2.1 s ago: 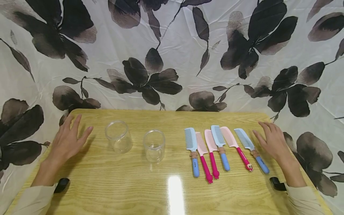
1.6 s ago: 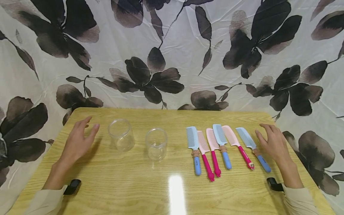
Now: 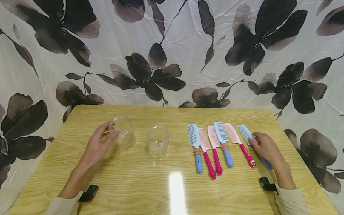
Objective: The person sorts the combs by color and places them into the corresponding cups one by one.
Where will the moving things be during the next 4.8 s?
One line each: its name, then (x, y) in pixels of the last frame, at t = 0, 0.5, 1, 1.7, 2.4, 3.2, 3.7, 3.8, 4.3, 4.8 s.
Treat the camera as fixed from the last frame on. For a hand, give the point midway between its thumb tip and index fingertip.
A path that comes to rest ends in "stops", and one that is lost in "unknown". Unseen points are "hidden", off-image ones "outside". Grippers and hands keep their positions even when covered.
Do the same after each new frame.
light blue comb: (254, 146) (254, 146) (253, 146) (255, 145) (254, 137) (253, 127) (249, 122) (247, 120) (239, 119) (230, 117)
right hand: (244, 137) (243, 137) (244, 138) (248, 135) (251, 128) (252, 121) (248, 117) (247, 117) (238, 115) (230, 113)

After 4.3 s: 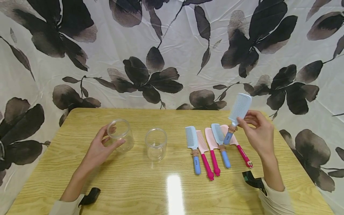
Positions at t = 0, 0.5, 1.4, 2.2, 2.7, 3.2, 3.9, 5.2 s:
light blue comb: (235, 121) (227, 119) (207, 114) (184, 116) (169, 119) (155, 120) (143, 112) (126, 117)
right hand: (234, 116) (226, 115) (207, 110) (184, 111) (168, 114) (155, 113) (145, 107) (126, 113)

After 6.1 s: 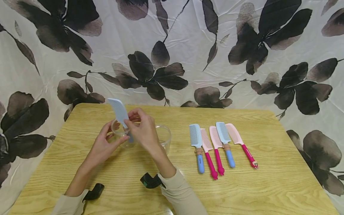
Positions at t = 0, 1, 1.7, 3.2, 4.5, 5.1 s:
right hand: (123, 119) (126, 116) (143, 115) (181, 124) (191, 136) (189, 136)

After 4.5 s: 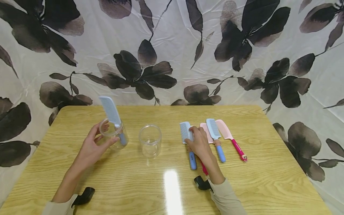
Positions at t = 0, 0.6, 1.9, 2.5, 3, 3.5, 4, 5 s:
light blue comb: (189, 145) (187, 145) (182, 137) (172, 138) (160, 138) (147, 134) (140, 126) (129, 109)
right hand: (182, 134) (179, 135) (178, 126) (167, 128) (155, 128) (146, 126) (141, 118) (131, 105)

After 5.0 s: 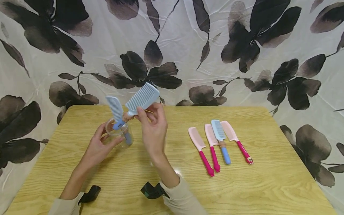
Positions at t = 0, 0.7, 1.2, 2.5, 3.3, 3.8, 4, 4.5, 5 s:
light blue comb: (135, 109) (120, 113) (117, 119) (115, 125) stops
right hand: (137, 106) (122, 110) (116, 114) (117, 117) (137, 118) (152, 117) (157, 117) (173, 119) (187, 121)

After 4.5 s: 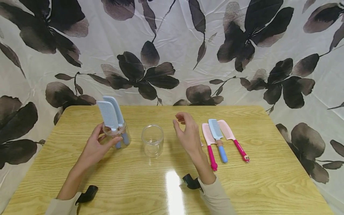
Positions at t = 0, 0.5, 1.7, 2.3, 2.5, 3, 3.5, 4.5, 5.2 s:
light blue comb: (218, 140) (218, 140) (218, 140) (218, 139) (220, 137) (220, 133) (215, 130) (189, 131) (167, 134)
right hand: (170, 118) (184, 121) (208, 129) (210, 132) (212, 130) (213, 124) (208, 120) (181, 123) (160, 126)

